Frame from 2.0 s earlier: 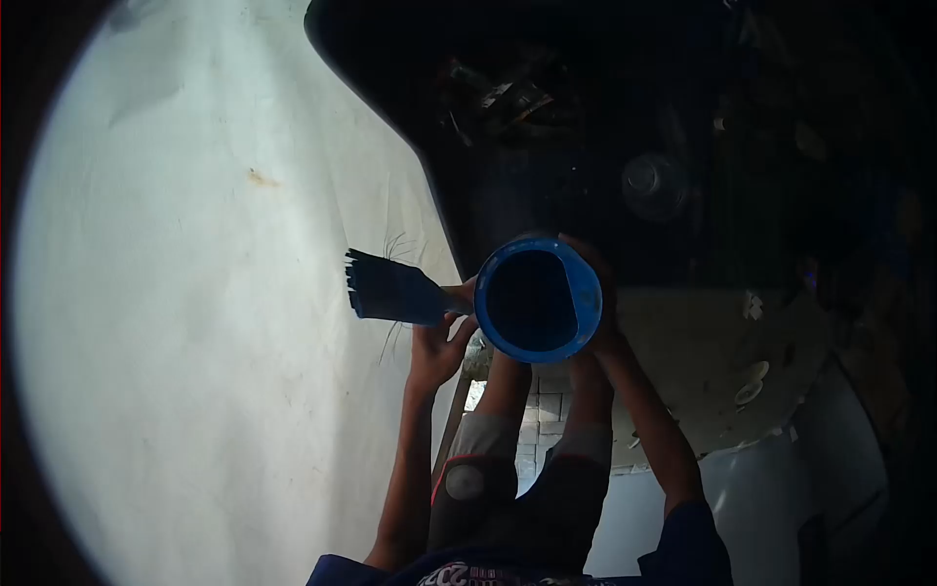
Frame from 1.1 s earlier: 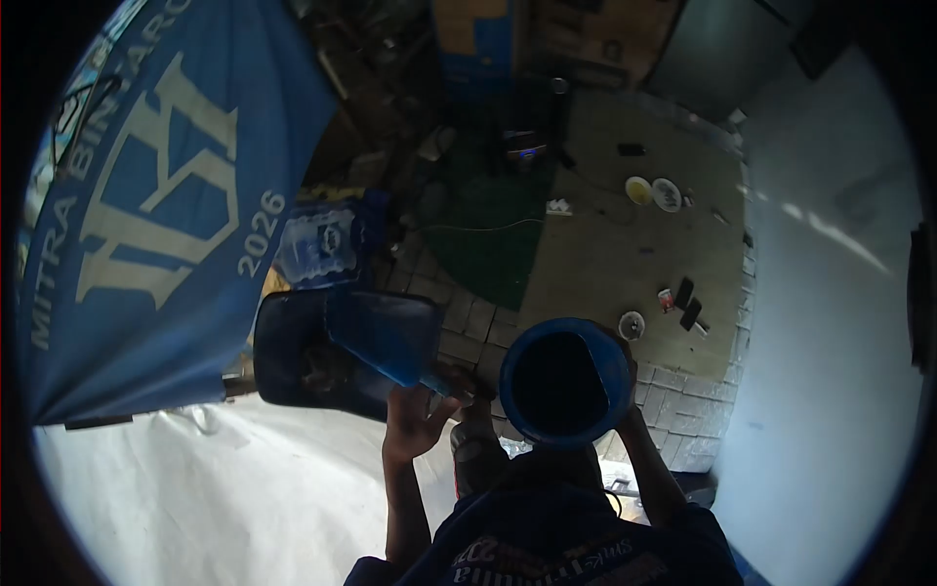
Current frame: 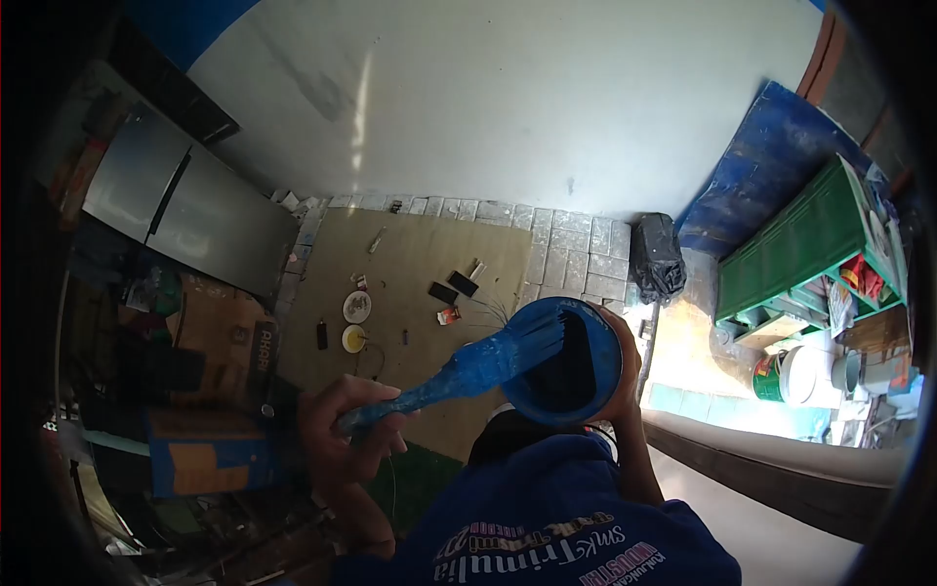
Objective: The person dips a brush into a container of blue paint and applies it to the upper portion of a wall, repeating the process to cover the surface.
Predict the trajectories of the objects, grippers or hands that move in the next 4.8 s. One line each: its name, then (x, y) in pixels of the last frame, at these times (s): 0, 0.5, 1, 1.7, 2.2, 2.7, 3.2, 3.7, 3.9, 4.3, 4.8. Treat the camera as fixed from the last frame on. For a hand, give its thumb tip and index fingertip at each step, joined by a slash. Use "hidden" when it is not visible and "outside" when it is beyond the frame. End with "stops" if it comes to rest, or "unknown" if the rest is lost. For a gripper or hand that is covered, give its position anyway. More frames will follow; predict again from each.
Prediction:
blue paintbrush: (457, 377) (521, 201) (571, 129) (624, 50) (630, 37) (614, 41) (600, 40) (595, 63) (596, 71) (600, 62) (578, 59)
can of blue paint: (564, 362) (577, 250) (596, 180) (639, 79) (647, 75) (635, 72) stops
left hand: (398, 413)/(385, 397) (489, 212)/(489, 200) (584, 153)/(582, 127) (637, 60)/(625, 49) (634, 43)/(624, 31) (604, 42)/(593, 30) (584, 37)/(571, 30) (576, 61)/(570, 61) (582, 68)/(575, 71) (584, 57)/(575, 59) (564, 56)/(553, 56)
right hand: (552, 406)/(601, 307) (572, 282)/(613, 206) (584, 206)/(623, 152) (636, 94)/(650, 60) (648, 92)/(663, 63) (639, 98)/(650, 59) (631, 100)/(642, 63) (631, 102)/(647, 66) stops

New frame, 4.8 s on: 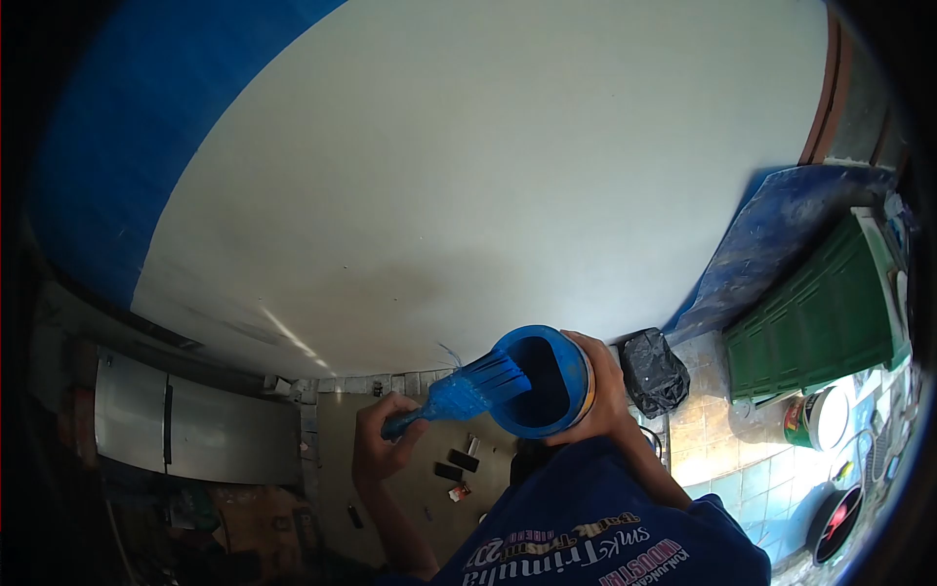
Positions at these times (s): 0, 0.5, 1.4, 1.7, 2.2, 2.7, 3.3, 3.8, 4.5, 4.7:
blue paintbrush: (451, 397) (448, 401) (454, 342) (439, 307) (416, 289) (375, 301) (271, 165) hidden hidden hidden
can of blue paint: (542, 382) (543, 381) (545, 318) (534, 290) (503, 279) (478, 306) (494, 265) (573, 249) (576, 255) (567, 258)
left hand: (427, 419)/(415, 415) (419, 421)/(402, 409) (428, 364)/(415, 354) (410, 336)/(408, 319) (372, 307)/(370, 297) (316, 294)/(334, 287) (198, 193)/(221, 184) unknown
right hand: (542, 433)/(572, 334) (544, 427)/(578, 336) (531, 373)/(571, 283) (514, 349)/(559, 255) (476, 333)/(532, 239) (450, 354)/(515, 275) (470, 323)/(527, 224) (555, 296)/(605, 221) (566, 315)/(604, 233) (555, 319)/(596, 234)

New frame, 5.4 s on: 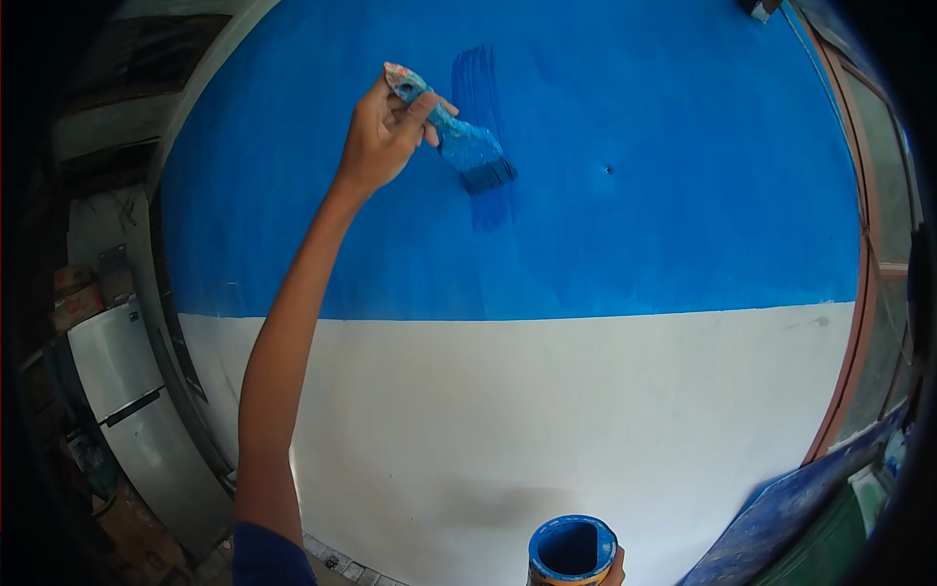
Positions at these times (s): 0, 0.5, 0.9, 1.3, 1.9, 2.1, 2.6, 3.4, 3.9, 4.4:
blue paintbrush: (454, 135) (431, 23) (487, 123) (502, 234) (459, 7) (476, 25) (543, 218) (474, 93) (475, 160) (475, 61)
can of blue paint: (572, 554) (581, 556) (591, 557) (589, 557) (611, 550) (615, 550) (591, 554) (593, 563) (590, 566) (599, 557)
left hand: (438, 93)/(432, 98) outside/(404, 1) (484, 138)/(476, 131) (493, 254)/(494, 247) outside (485, 16)/(466, 17) (563, 242)/(558, 237) (460, 52)/(441, 57) (454, 106)/(437, 110) (464, 15)/(446, 19)
right hand: outside/(598, 544) outside/(607, 546) outside/(619, 547) outside/(615, 548) outside/(637, 545) outside/(641, 543) outside/(613, 546) outside/(617, 557) outside/(616, 555) outside/(624, 559)

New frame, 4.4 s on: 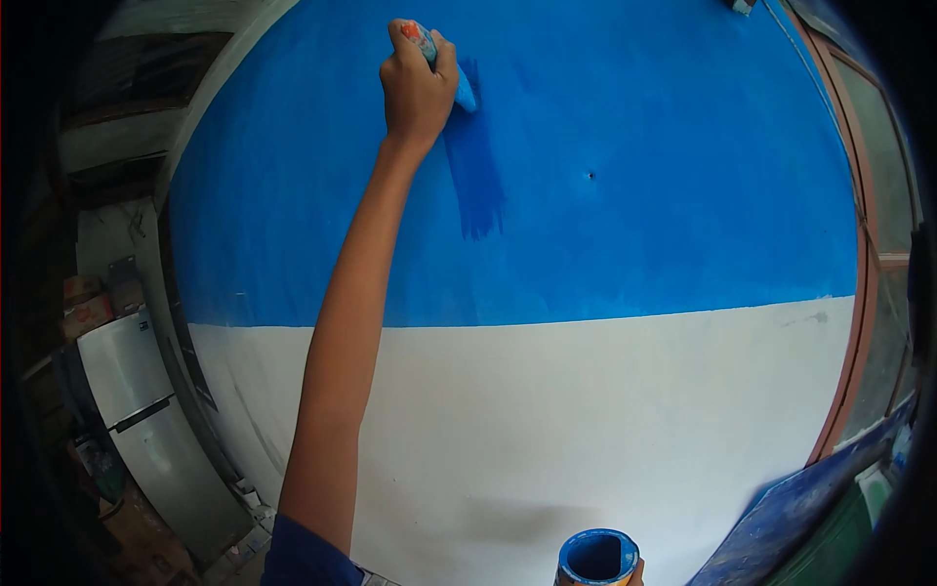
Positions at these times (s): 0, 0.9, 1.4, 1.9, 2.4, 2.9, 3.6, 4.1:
blue paintbrush: (454, 76) (416, 71) (448, 209) (423, 115) (470, 276) (425, 137) (472, 320) (463, 250)
can of blue paint: (597, 561) (588, 555) (581, 566) (586, 562) (578, 571) (576, 582) (587, 577) (589, 581)
left hand: (440, 32)/(423, 38) (397, 27)/(382, 35) (432, 173)/(420, 177) (405, 76)/(391, 83) (468, 259)/(452, 258) (420, 131)/(411, 130) (472, 352)/(473, 339) (444, 227)/(445, 228)
right hand: outside/(622, 563) outside/(614, 566) outside/(603, 555) outside/(610, 553) outside/(600, 553) outside/(601, 564) outside/(610, 576) outside/(616, 563)

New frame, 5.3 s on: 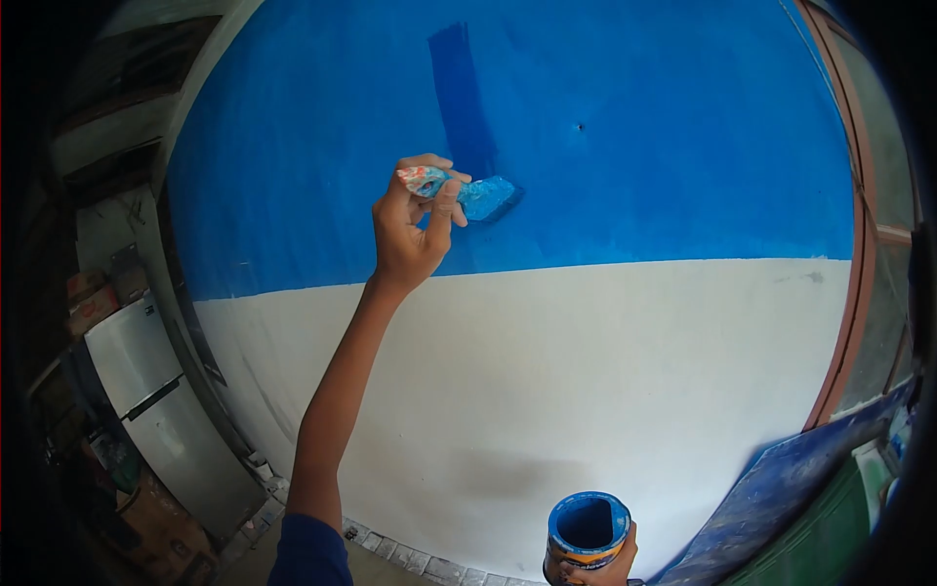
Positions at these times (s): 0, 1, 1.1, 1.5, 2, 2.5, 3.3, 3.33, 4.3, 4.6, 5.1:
blue paintbrush: (468, 193) (445, 209) (426, 161) (482, 221) (457, 170) (449, 114) (448, 228) (445, 232) (492, 469) (467, 466) (529, 497)
can of blue paint: (587, 538) (598, 535) (595, 535) (592, 541) (591, 545) (599, 542) (597, 537) (598, 536) (601, 533) (593, 542) outside
left hand: (452, 183)/(445, 176) (424, 182)/(407, 184) (403, 129)/(385, 134) (466, 188)/(448, 190) (446, 117)/(433, 121) (426, 77)/(411, 84) (440, 235)/(428, 236) (440, 241)/(430, 244) (491, 513)/(496, 489) (462, 486)/(470, 487) (502, 506)/(505, 501)
right hand: (568, 568)/(613, 518) (574, 568)/(622, 522) (572, 570)/(619, 528) (554, 566)/(613, 517) (569, 576)/(614, 526) (577, 570)/(623, 522) (576, 561)/(620, 519) (575, 564)/(619, 521) (576, 564)/(629, 524) (561, 570)/(628, 537) outside

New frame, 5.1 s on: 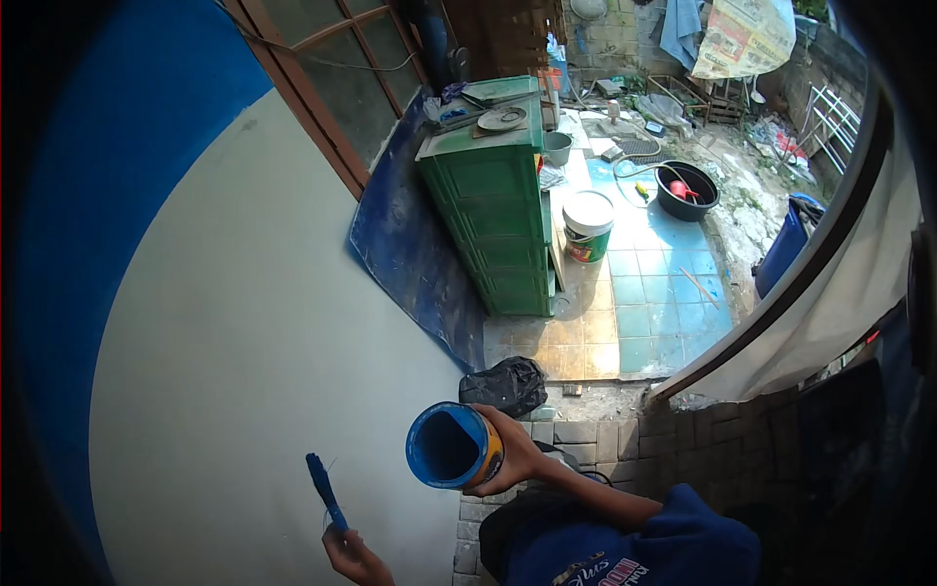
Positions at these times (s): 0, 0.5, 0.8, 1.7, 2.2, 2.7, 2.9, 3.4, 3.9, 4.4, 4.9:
blue paintbrush: (331, 501) (357, 555) (342, 532) (353, 469) (357, 470) (340, 519) (351, 536) (386, 567) (389, 576) (370, 572) (344, 549)
can of blue paint: (454, 447) (425, 465) (394, 472) (370, 462) (370, 460) (372, 471) (371, 489) (399, 528) (402, 530) (385, 533) (368, 493)
left hand: (342, 531)/(339, 526) (361, 573)/(349, 571) (343, 565)/(320, 559) (373, 494)/(362, 486) (374, 496)/(358, 488) (352, 542)/(330, 536) (361, 561)/(340, 557) outside outside outside (359, 578)/(343, 571)
right hand: (471, 490)/(466, 409) (452, 508)/(437, 418) (431, 501)/(383, 428) (407, 481)/(342, 433) (409, 477)/(343, 429) (418, 490)/(352, 440) (414, 510)/(350, 453) (437, 550)/(381, 494) (439, 559)/(390, 500) (417, 569)/(368, 504) (398, 527)/(352, 456)

